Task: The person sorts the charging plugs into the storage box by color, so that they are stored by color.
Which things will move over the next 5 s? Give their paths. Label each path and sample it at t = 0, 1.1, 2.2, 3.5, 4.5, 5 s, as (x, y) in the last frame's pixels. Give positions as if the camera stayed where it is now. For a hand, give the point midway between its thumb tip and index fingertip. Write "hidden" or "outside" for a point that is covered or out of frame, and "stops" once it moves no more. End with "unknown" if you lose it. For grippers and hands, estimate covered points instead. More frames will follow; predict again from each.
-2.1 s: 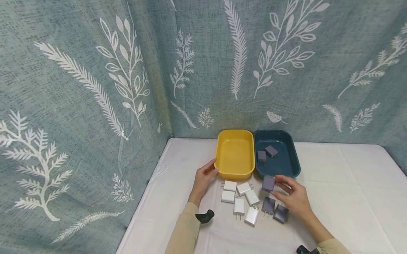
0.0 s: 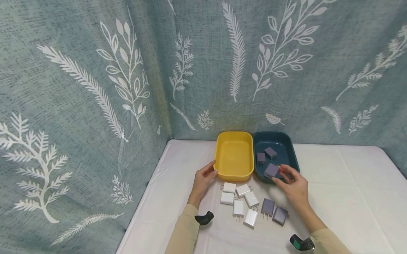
right hand: (266, 171) (269, 168) (270, 172) (268, 180) (263, 188) (262, 192)

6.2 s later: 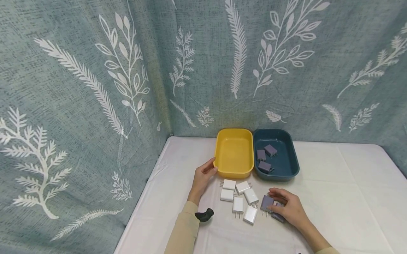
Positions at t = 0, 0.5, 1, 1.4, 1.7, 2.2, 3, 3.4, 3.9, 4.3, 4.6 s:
purple charging plug: (267, 204) (267, 204) (267, 203) (266, 202) (267, 199) (267, 195) (269, 189) (270, 186) (273, 182) (276, 179) (277, 177)
right hand: (258, 196) (257, 198) (257, 197) (256, 196) (257, 194) (258, 191) (260, 185) (262, 182) (265, 179) (268, 176) (269, 174)

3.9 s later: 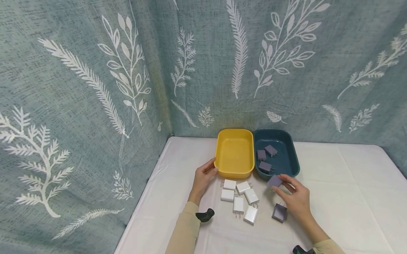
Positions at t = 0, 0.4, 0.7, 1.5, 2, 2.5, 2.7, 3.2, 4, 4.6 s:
purple charging plug: (274, 182) (277, 179) (277, 177) (279, 175) (281, 173) (284, 170) (285, 170) (274, 170) stops
right hand: (266, 179) (268, 176) (269, 174) (271, 172) (273, 170) (276, 168) (276, 167) (280, 167) (276, 172) (274, 176)

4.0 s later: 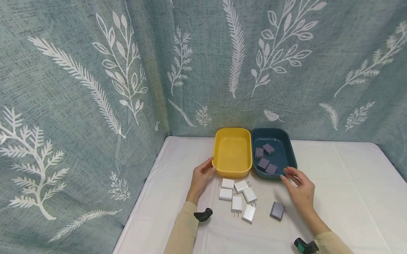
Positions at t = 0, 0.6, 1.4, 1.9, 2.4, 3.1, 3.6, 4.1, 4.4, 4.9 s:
right hand: (273, 171) (272, 175) (270, 183) (267, 188) (265, 193) (263, 199) stops

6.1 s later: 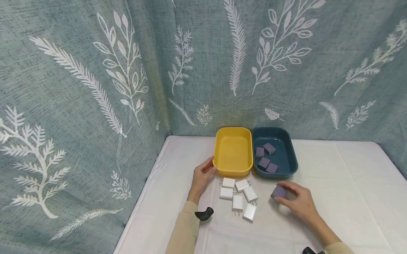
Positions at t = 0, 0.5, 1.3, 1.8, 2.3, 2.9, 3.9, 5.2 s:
purple charging plug: (279, 193) (280, 189) (281, 180) (282, 173) (284, 168) (283, 163) (285, 166) (285, 166)
right hand: (266, 188) (267, 184) (269, 176) (270, 169) (270, 164) (270, 159) (273, 153) (259, 166)

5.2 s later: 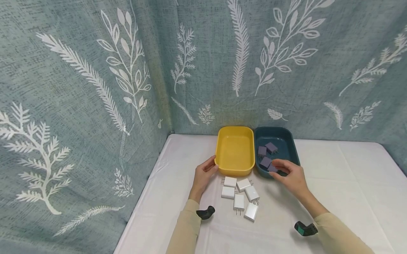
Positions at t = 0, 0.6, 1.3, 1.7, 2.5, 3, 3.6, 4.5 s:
right hand: (261, 166) (256, 171) (248, 181) (246, 184) (243, 188) stops

